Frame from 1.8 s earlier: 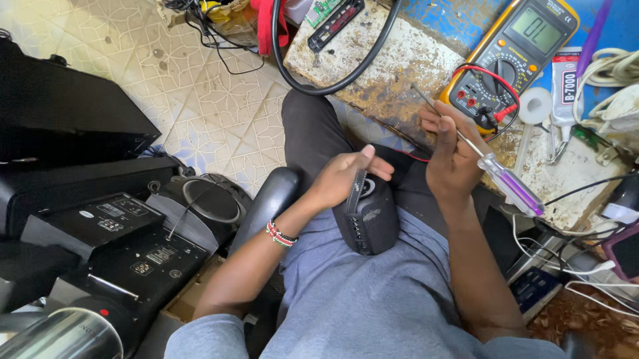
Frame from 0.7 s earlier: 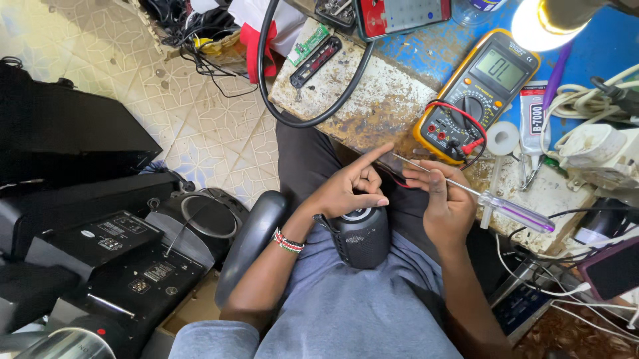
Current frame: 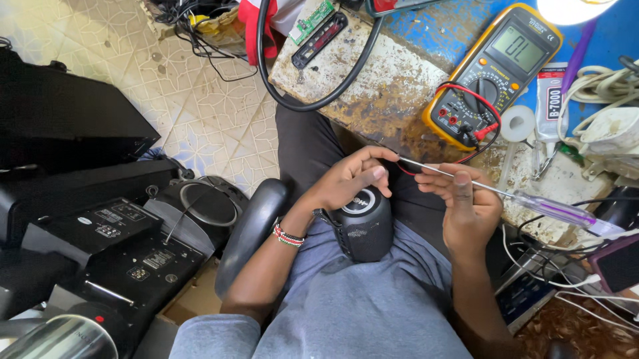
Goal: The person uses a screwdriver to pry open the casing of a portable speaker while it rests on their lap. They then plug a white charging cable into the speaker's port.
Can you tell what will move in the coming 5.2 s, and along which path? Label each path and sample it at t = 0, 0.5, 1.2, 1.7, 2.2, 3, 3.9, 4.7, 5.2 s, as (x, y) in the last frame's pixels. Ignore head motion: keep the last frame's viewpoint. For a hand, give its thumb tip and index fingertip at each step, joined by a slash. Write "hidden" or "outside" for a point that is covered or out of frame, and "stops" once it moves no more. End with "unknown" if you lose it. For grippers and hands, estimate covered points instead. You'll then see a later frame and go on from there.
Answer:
black portable speaker with strap: (363, 224) (361, 233) (360, 234) (360, 234) (359, 232) (383, 229) (387, 226) stops
purple-handled screwdriver: (508, 195) (485, 204) (474, 224) (482, 221) (492, 216) (509, 262) (490, 278) (489, 264) (493, 269)
left hand: (382, 176)/(397, 161) (380, 182)/(391, 181) (377, 183)/(382, 188) (378, 185)/(384, 192) (368, 168)/(381, 185) (383, 185)/(396, 202) (405, 239)/(396, 192) (407, 238)/(399, 186) (409, 241)/(399, 193)
right hand: (465, 180)/(443, 174) (449, 196)/(430, 190) (433, 205)/(417, 196) (441, 206)/(422, 199) (451, 206)/(437, 195) (464, 240)/(457, 234) (443, 252)/(432, 245) (440, 247)/(436, 227) (442, 243)/(427, 229)

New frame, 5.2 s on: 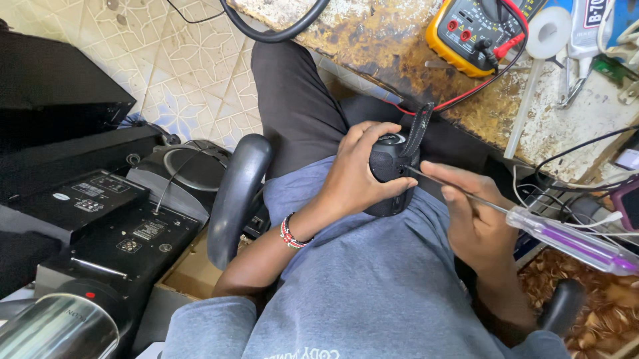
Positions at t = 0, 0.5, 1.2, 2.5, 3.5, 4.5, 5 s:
purple-handled screwdriver: (514, 214) (516, 213) (612, 204) (527, 213) (506, 224) (511, 217) (567, 180)
right hand: (452, 189)/(434, 174) (454, 188)/(438, 172) (626, 246)/(592, 184) (563, 244)/(625, 248) (533, 265)/(534, 254) (539, 237)/(541, 223) (523, 147)/(512, 131)

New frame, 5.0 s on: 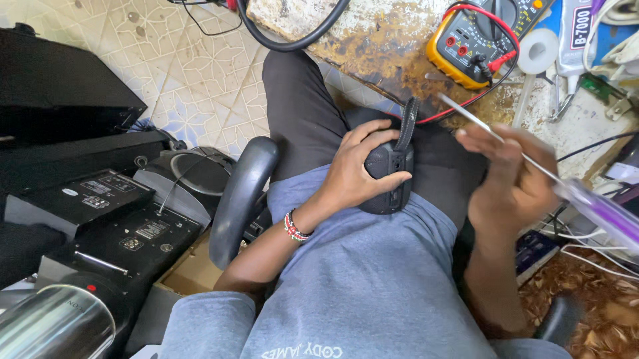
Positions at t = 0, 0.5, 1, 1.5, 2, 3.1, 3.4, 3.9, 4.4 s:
purple-handled screwdriver: (554, 179) (490, 126) (536, 177) (526, 162) (518, 177) (499, 185) (506, 176) (503, 191) (496, 197)
left hand: (409, 183)/(400, 141) (404, 174)/(391, 131) (393, 157)/(400, 153) (401, 169)/(401, 155) (398, 168)/(398, 158) (409, 183)/(408, 144) (411, 185)/(411, 143) (417, 189)/(404, 121) (416, 189)/(411, 134)
right hand: (514, 149)/(504, 136) (457, 110)/(444, 95) (493, 166)/(472, 161) (478, 157)/(457, 163) (465, 165)/(435, 168) (441, 166)/(448, 175) (451, 167)/(436, 163) (443, 176)/(429, 162) (430, 173)/(423, 164)

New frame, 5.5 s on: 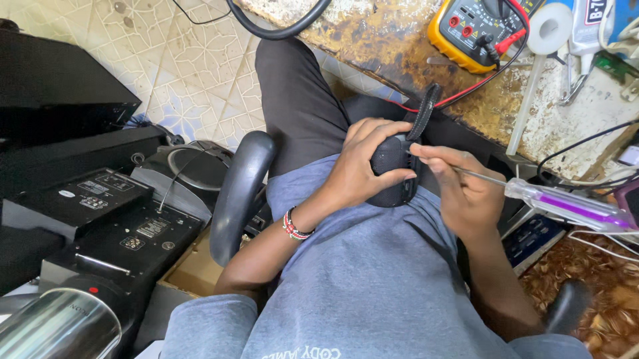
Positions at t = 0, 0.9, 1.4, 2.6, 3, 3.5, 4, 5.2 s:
black portable speaker with strap: (394, 169) (391, 166) (385, 163) (395, 167) (398, 163) (398, 162) (398, 165) (382, 160)
purple-handled screwdriver: (516, 188) (452, 94) (503, 131) (532, 128) (537, 125) (544, 127) (545, 142) (518, 246)
left hand: (416, 180)/(412, 129) (415, 178)/(406, 129) (407, 149)/(392, 124) (414, 94)/(409, 68) (417, 85)/(419, 73) (422, 91)/(421, 70) (423, 97)/(426, 83) (381, 122)/(382, 124)
right hand: (432, 160)/(425, 154) (405, 58)/(393, 37) (456, 85)/(440, 67) (486, 101)/(458, 91) (488, 101)/(462, 92) (500, 103)/(469, 96) (488, 113)/(462, 107) (453, 214)/(443, 202)

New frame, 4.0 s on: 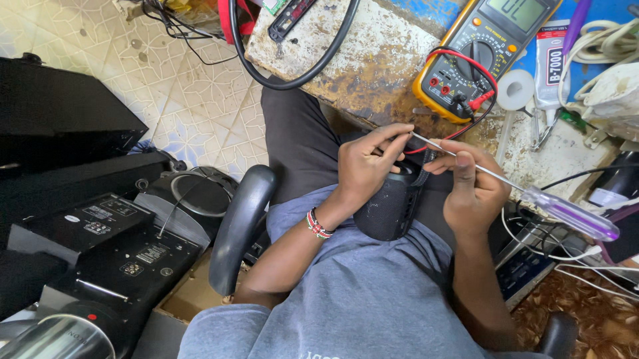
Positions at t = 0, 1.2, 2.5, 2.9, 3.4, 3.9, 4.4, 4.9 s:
black portable speaker with strap: (388, 202) (375, 196) (378, 199) (379, 200) (380, 200) (378, 198) (371, 192) (340, 205)
purple-handled screwdriver: (515, 186) (497, 281) (469, 266) (475, 261) (471, 260) (514, 250) (522, 248) (536, 248)
left hand: (409, 143)/(412, 131) (373, 162)/(375, 164) (380, 164)/(381, 165) (382, 164)/(382, 165) (384, 166)/(384, 167) (379, 163)/(379, 165) (385, 186)/(369, 157) (318, 189)/(329, 158)
right hand: (465, 160)/(444, 153) (439, 249)/(429, 237) (418, 243)/(414, 236) (419, 237)/(410, 233) (412, 236)/(408, 232) (446, 232)/(429, 233) (460, 223)/(444, 225) (474, 225)/(454, 226)

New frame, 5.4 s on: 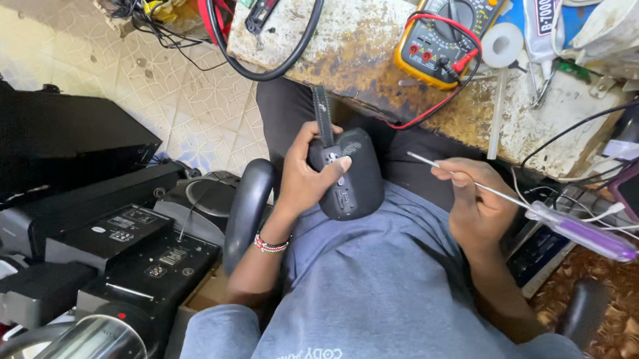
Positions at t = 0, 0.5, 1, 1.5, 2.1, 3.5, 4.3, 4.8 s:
black portable speaker with strap: (347, 176) (367, 166) stops
purple-handled screwdriver: (524, 205) (482, 157) (495, 162) (475, 183) (477, 183) (472, 210) (453, 196) (454, 197)
left hand: (348, 166)/(335, 135) (383, 148)/(365, 130) (371, 138)/(359, 145) (387, 158)/(381, 135) (384, 155)/(380, 143) (371, 142)/(382, 129) stops
right hand: (457, 175)/(444, 170) (437, 121)/(431, 112) (440, 129)/(431, 120) (421, 165)/(414, 162) (421, 164)/(414, 160) (411, 193)/(405, 192) (391, 191)/(399, 192) (405, 194)/(396, 186)

